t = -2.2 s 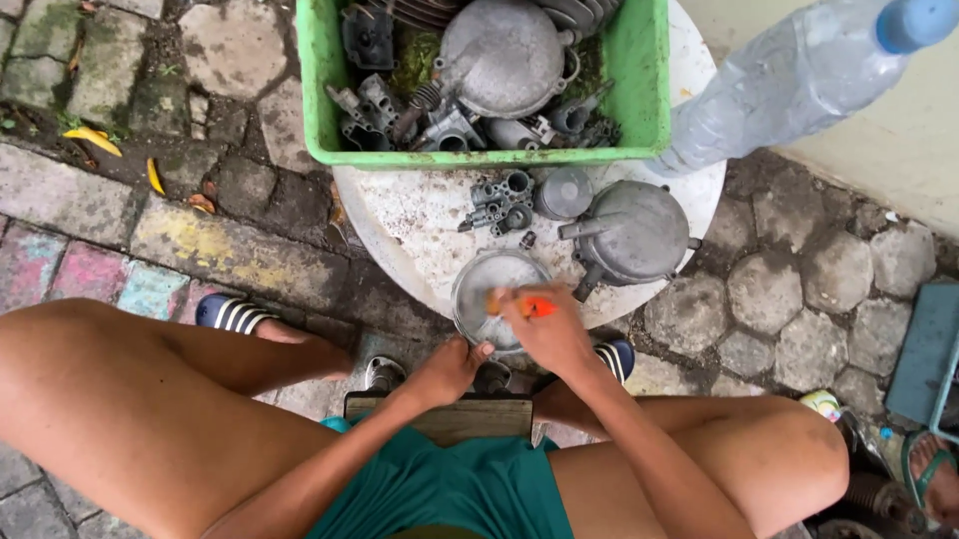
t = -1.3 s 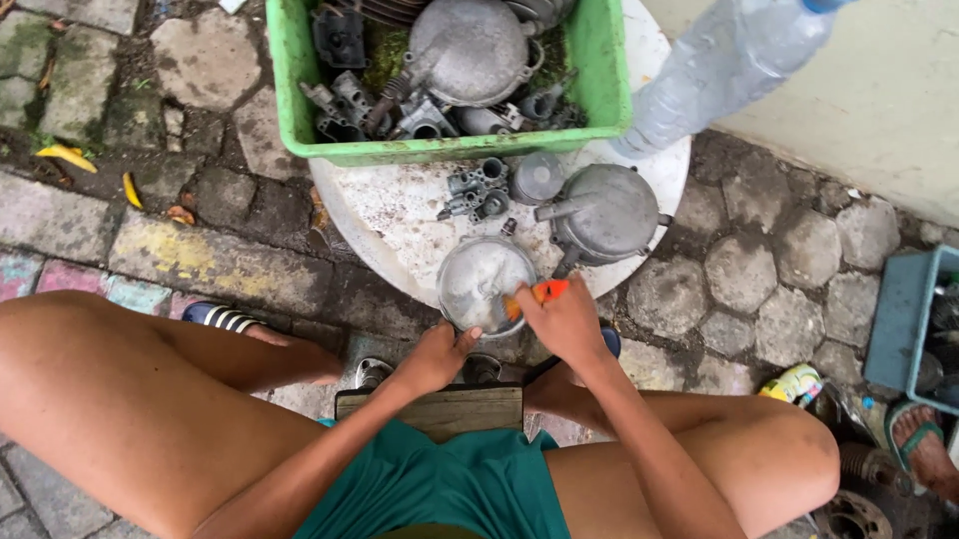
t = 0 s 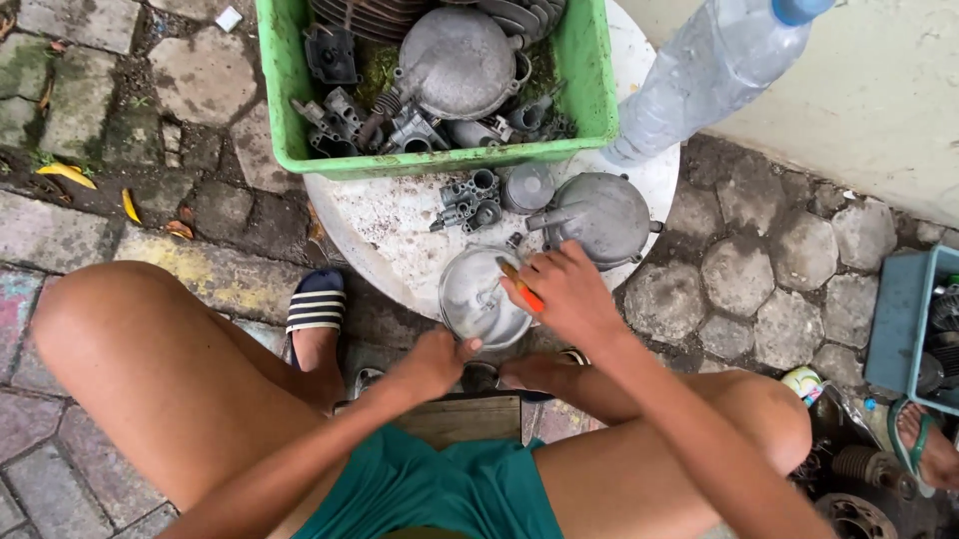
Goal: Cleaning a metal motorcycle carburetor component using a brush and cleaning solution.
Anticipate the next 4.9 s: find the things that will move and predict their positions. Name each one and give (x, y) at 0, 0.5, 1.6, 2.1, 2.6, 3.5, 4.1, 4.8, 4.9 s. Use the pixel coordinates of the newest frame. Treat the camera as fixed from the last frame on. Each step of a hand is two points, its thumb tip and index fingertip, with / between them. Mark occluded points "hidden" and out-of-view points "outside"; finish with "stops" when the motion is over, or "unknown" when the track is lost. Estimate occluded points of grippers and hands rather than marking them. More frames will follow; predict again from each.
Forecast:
paintbrush with orange handle: (518, 284) (512, 271) (515, 268) (510, 301) (532, 287) (504, 321) (512, 293) (487, 275) (484, 282)
left hand: (487, 340)/(453, 361) (458, 337)/(424, 347) (441, 344)/(422, 358) (456, 337)/(422, 341) (457, 350)/(415, 339) (461, 349)/(420, 337) (448, 354)/(417, 336) (470, 358)/(427, 374) (470, 355)/(427, 371)
right hand: (505, 272)/(532, 293) (507, 262)/(541, 291) (496, 259)/(530, 276) (500, 304)/(520, 332) (522, 278)/(545, 313) (484, 314)/(503, 339) (495, 289)/(525, 321) (467, 261)/(487, 290) (464, 272)/(483, 300)

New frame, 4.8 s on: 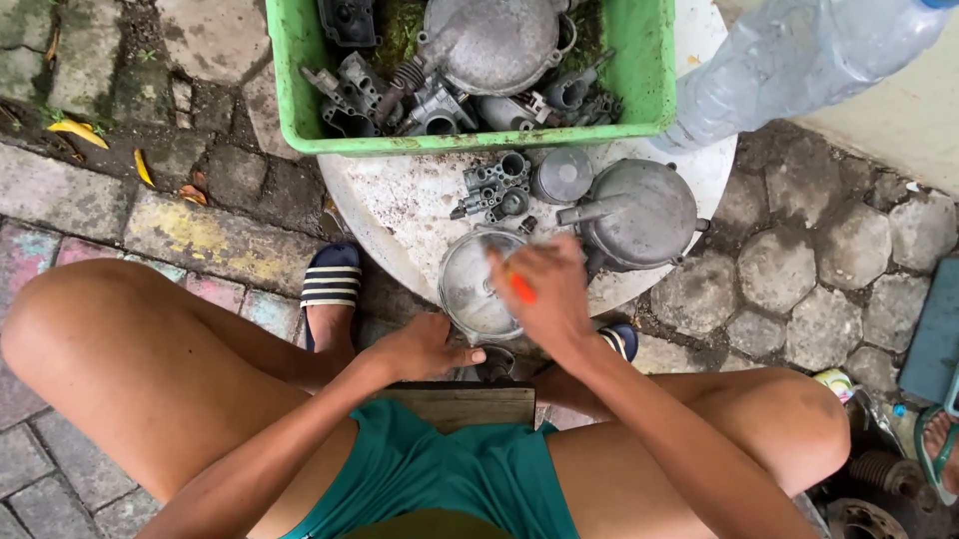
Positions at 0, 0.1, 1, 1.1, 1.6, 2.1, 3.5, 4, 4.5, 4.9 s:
paintbrush with orange handle: (511, 277) (506, 284) (503, 290) (494, 289) (510, 293) (535, 277) (504, 313) (501, 323) (510, 324) (553, 279)
left hand: (486, 355)/(440, 367) (486, 352)/(440, 364) (482, 349)/(443, 342) (483, 348)/(443, 338) (485, 349)/(445, 332) (479, 356)/(439, 336) (475, 348)/(437, 344) (472, 346)/(433, 326) stops
right hand: (489, 261)/(510, 292) (485, 273)/(505, 302) (486, 278)/(517, 313) (471, 287)/(506, 312) (509, 277)/(514, 279) (504, 264)/(532, 296) (481, 307)/(502, 328) (481, 318)/(501, 341) (487, 315)/(511, 344) (534, 265)/(557, 302)

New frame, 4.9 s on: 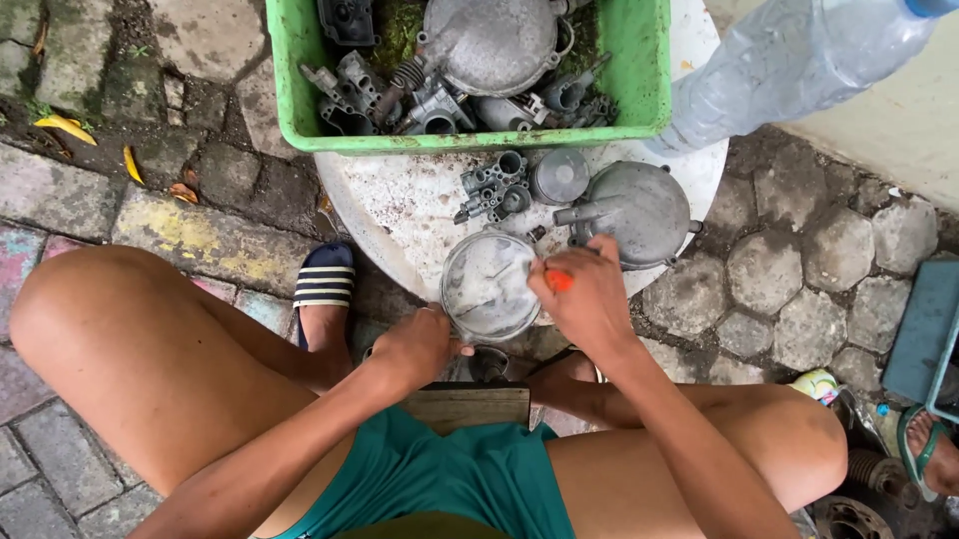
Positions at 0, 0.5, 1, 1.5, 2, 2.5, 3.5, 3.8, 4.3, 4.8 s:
paintbrush with orange handle: (551, 277) (545, 275) (526, 289) (527, 287) (510, 305) (528, 272) (493, 297) (509, 292) (543, 277) (518, 315)
left hand: (471, 347)/(429, 321) (473, 347)/(430, 325) (473, 347)/(428, 329) (471, 347)/(429, 325) (471, 346)/(429, 327) (473, 349)/(430, 332) (469, 341)/(434, 333) (473, 344)/(438, 339) (467, 345)/(430, 334) (460, 345)/(429, 313)
right hand: (533, 262)/(555, 299) (529, 259)/(544, 294) (513, 281)/(527, 302) (512, 273)/(524, 303) (489, 299)/(506, 324) (508, 253)/(519, 286) (474, 295)/(496, 312) (492, 296)/(504, 316) (519, 265)/(538, 294) (498, 314)/(514, 342)

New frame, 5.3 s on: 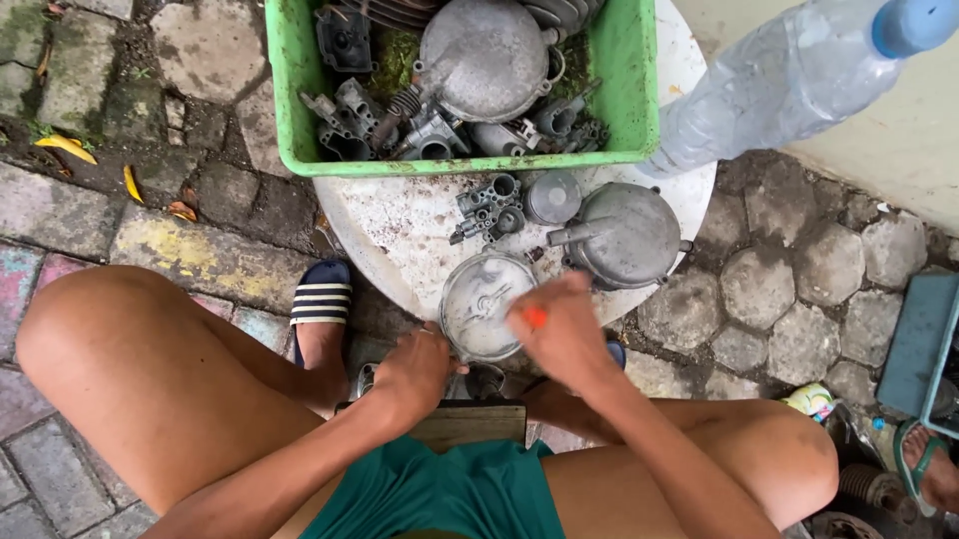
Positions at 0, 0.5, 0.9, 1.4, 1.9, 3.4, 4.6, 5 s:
paintbrush with orange handle: (529, 314) (523, 305) (490, 327) (500, 324) (507, 327) (568, 291) (584, 338) (535, 346)
left hand: (456, 363)/(427, 328) (465, 368)/(428, 345) (468, 369)/(429, 353) (469, 366)/(432, 352) (474, 363)/(449, 367) (524, 362)/(482, 269) (505, 295)/(536, 275) (516, 294)/(523, 269)
right hand: (510, 310)/(523, 340) (511, 292)/(522, 320) (496, 322)/(491, 312) (479, 319)/(493, 334) (487, 317)/(510, 347) (558, 272)/(571, 313) (574, 318)/(596, 363) (526, 331)/(542, 354)

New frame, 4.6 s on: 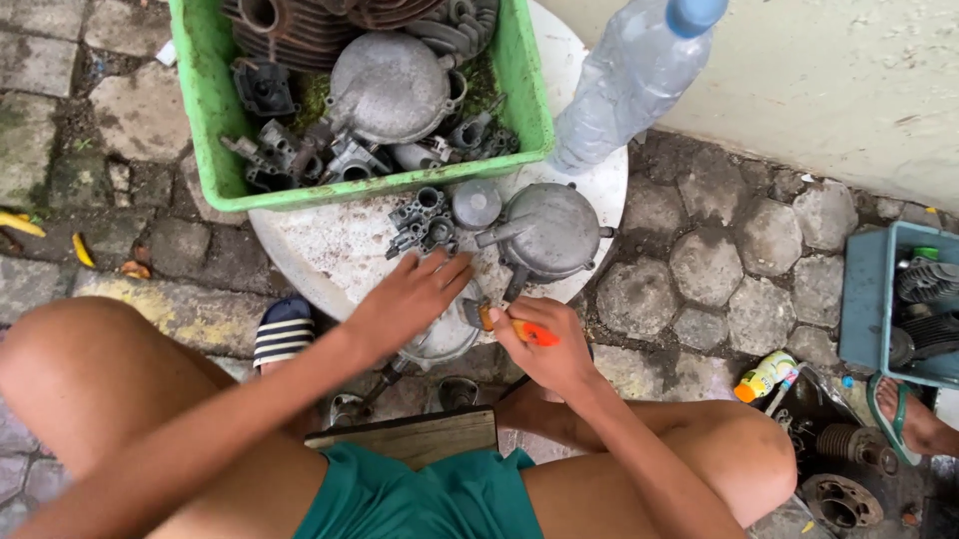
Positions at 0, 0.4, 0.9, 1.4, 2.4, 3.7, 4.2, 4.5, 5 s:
round gray metal carburetor cover: (437, 317) (433, 316) (431, 322) (395, 333) (383, 330) (399, 339) stops
paintbrush with orange handle: (506, 323) (472, 342) (466, 329) (487, 318) (539, 298) (481, 302) (474, 295) (461, 298) (393, 384)
left hand: (439, 298)/(463, 274) (458, 298)/(460, 274) (460, 270)/(455, 271) (390, 304)/(380, 291) (341, 343)/(353, 362) (375, 361)/(378, 371) (425, 373)/(332, 340) (436, 401)/(345, 307) (402, 382)/(352, 306)
right hand: (493, 305)/(522, 345) (460, 328)/(480, 348) (460, 321)/(465, 357) (485, 302)/(483, 341) (532, 285)/(521, 320) (463, 293)/(476, 316) (459, 279)/(481, 309) (443, 285)/(466, 311) (399, 369)/(414, 381)

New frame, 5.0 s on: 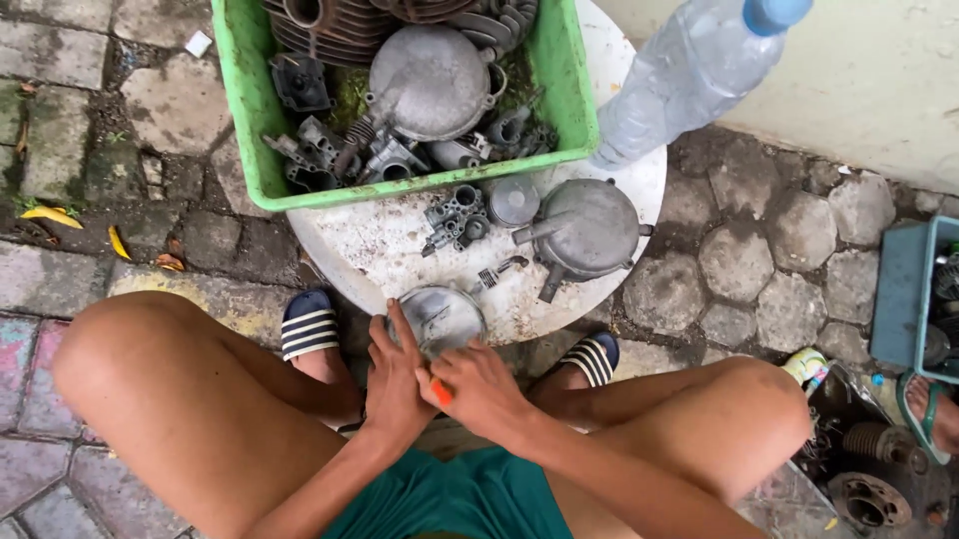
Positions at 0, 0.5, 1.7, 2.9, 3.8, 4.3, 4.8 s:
round gray metal carburetor cover: (436, 332) (432, 333) (447, 338) (450, 344) (446, 349) stops
paintbrush with orange handle: (433, 383) (526, 288) (516, 267) (541, 291) (551, 290) (551, 286) (556, 296)
left hand: (438, 379)/(390, 304) (474, 390)/(429, 283) (476, 379)/(465, 295) (490, 374)/(440, 305) (451, 333)/(450, 293) (464, 346)/(462, 293) (449, 342)/(466, 305)
right hand: (439, 369)/(453, 381) (512, 269)/(529, 317) (506, 250)/(523, 293) (533, 268)/(543, 313) (555, 273)/(546, 312) (556, 264)/(541, 307) (548, 276)/(541, 317)

